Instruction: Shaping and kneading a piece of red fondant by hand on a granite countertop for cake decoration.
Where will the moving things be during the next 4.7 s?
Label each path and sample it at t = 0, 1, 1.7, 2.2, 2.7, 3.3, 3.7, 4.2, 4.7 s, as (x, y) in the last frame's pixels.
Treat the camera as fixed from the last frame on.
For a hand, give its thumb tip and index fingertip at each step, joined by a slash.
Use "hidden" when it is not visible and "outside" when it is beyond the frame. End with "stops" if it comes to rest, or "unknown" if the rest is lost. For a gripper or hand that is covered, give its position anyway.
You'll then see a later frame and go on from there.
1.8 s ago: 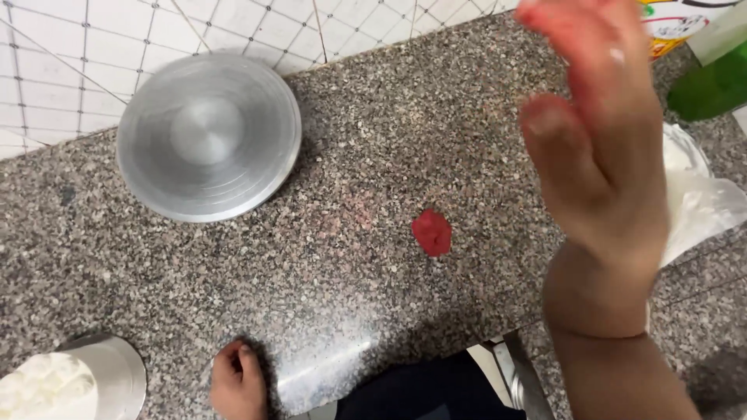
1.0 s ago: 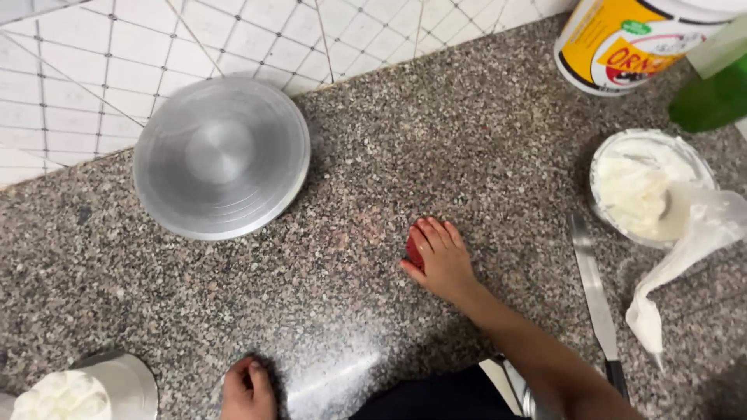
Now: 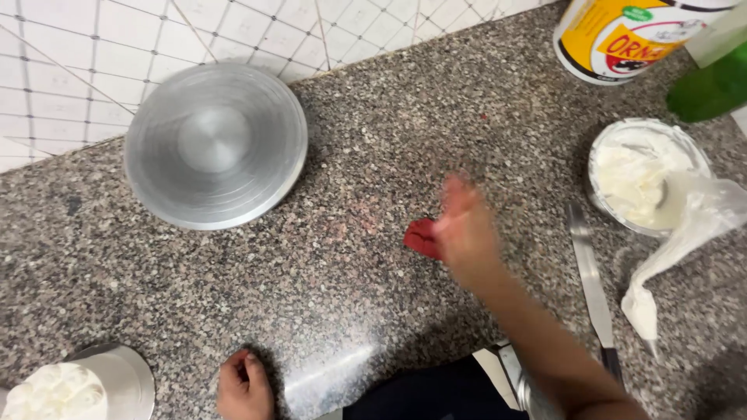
red fondant lump: (425, 238) (465, 189) (428, 172) (484, 86) (387, 188) (418, 225) (423, 225) (430, 226) (442, 274)
right hand: (433, 222)/(435, 198) (449, 163)/(449, 170) (424, 137)/(427, 148) (498, 50)/(502, 63) (410, 204)/(412, 202) (440, 213)/(432, 216) (474, 221)/(465, 226) (452, 218)/(427, 213) (446, 250)/(436, 237)

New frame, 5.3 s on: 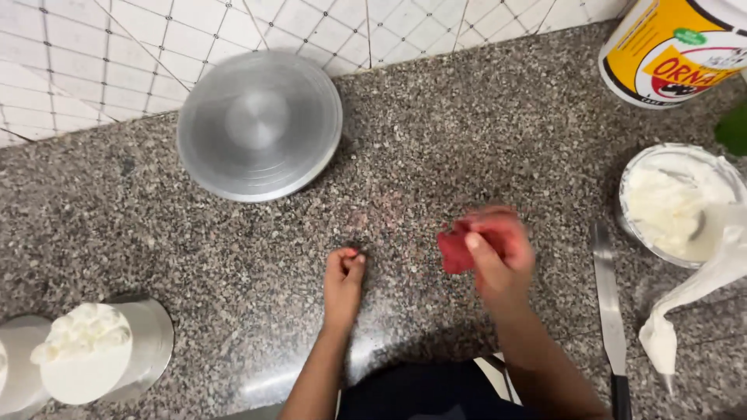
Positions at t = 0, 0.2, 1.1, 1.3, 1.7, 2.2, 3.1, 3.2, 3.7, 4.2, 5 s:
red fondant lump: (458, 250) (441, 250) (392, 250) (389, 228) (395, 254) (413, 235) (402, 244) (400, 246) (392, 252) (374, 294) (377, 271)
left hand: (361, 258)/(359, 258) (368, 272)/(368, 263) (336, 285)/(336, 280) (336, 289)/(336, 284) (399, 264)/(379, 239) (415, 225)/(402, 232) (442, 297)/(421, 266) (441, 284)/(430, 272) (407, 251)/(390, 243) (394, 298)/(359, 276) (410, 305)/(384, 274)
right hand: (470, 236)/(471, 227) (418, 262)/(410, 250) (371, 227)/(386, 239) (378, 221)/(388, 230) (429, 254)/(417, 257) (483, 236)/(469, 246) (459, 267)/(465, 270) (458, 265)/(463, 268) (458, 269)/(465, 273) stops

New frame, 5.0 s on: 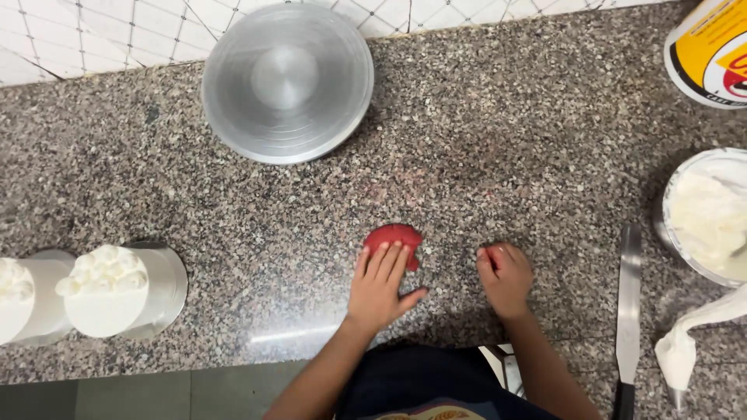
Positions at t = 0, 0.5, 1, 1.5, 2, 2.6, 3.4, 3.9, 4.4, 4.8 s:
red fondant lump: (394, 243) (398, 237) (413, 211) (414, 246) (448, 247) (424, 242) (456, 212) (417, 239) (418, 231) (435, 222)
left hand: (425, 282)/(402, 246) (437, 250)/(422, 233) (408, 187)/(415, 205) (430, 274)/(416, 236) (457, 246)/(447, 235) (438, 297)/(426, 263) (461, 205)/(446, 205) (440, 294)/(435, 255) (457, 251)/(444, 232) (453, 186)/(442, 201)

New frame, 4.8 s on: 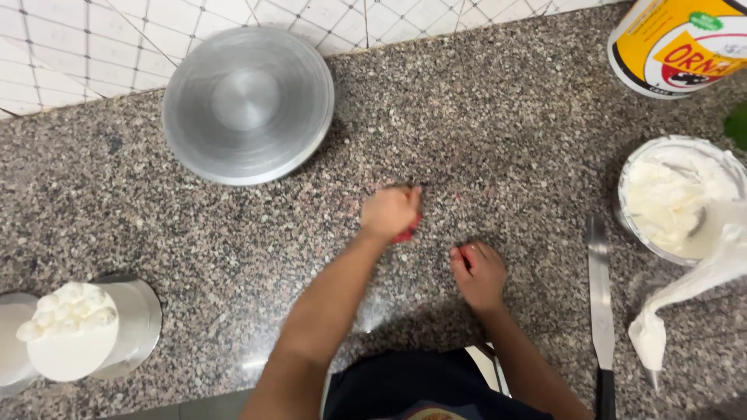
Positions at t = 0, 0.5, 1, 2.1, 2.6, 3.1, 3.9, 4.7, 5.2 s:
red fondant lump: (406, 231) (414, 295) hidden (392, 257) (403, 223) (384, 277) (404, 245) (376, 258) (353, 228)
left hand: (420, 195)/(411, 210) (414, 341)/(419, 325) (446, 308)/(441, 295) (426, 268)/(413, 239) (411, 197)/(404, 211) (388, 286)/(378, 262) (408, 220)/(395, 231) (337, 260)/(344, 252) (309, 267)/(310, 263)
right hand: (453, 252)/(462, 259) (453, 252)/(461, 258) (455, 251)/(462, 258) (462, 251)/(466, 253) (463, 253)/(467, 253) (465, 255)/(468, 256) (461, 255)/(465, 256) (371, 270)/(387, 231) (346, 228)/(357, 223)

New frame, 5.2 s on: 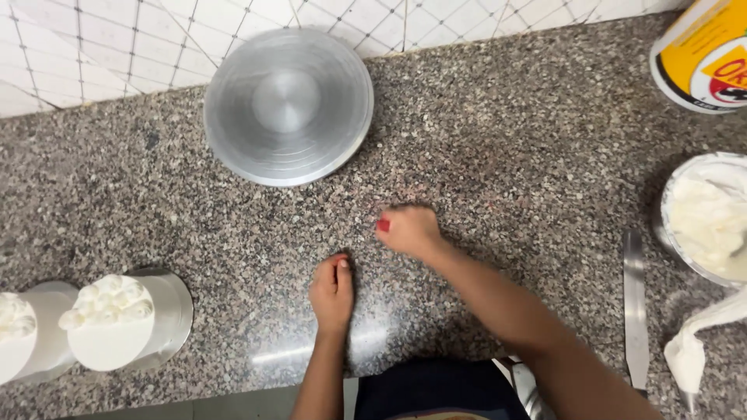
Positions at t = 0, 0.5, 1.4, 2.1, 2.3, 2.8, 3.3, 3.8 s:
red fondant lump: (385, 224) (420, 226) (432, 177) (423, 213) (416, 201) (489, 197) (455, 204) (529, 156)
right hand: (378, 223)/(390, 219) (417, 251)/(420, 238) (407, 192)/(430, 179) (407, 208)/(436, 197) (408, 197)/(429, 196) (462, 237)/(479, 209) (444, 198)/(467, 192) (499, 164)/(509, 162)

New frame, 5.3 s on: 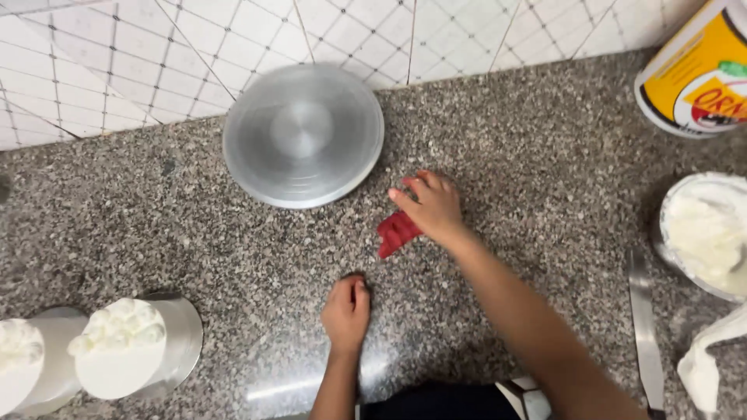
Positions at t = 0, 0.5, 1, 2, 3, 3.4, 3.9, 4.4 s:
red fondant lump: (398, 231) (378, 200) (406, 255) (449, 335) (533, 307) (483, 319) (535, 264) (490, 279)
right hand: (390, 196)/(403, 186) (366, 212)/(383, 210) (413, 247)/(424, 230) (453, 368)/(446, 350) (496, 327)/(505, 311) (466, 319)/(491, 308) (529, 237)/(526, 245) (507, 245)/(518, 234)

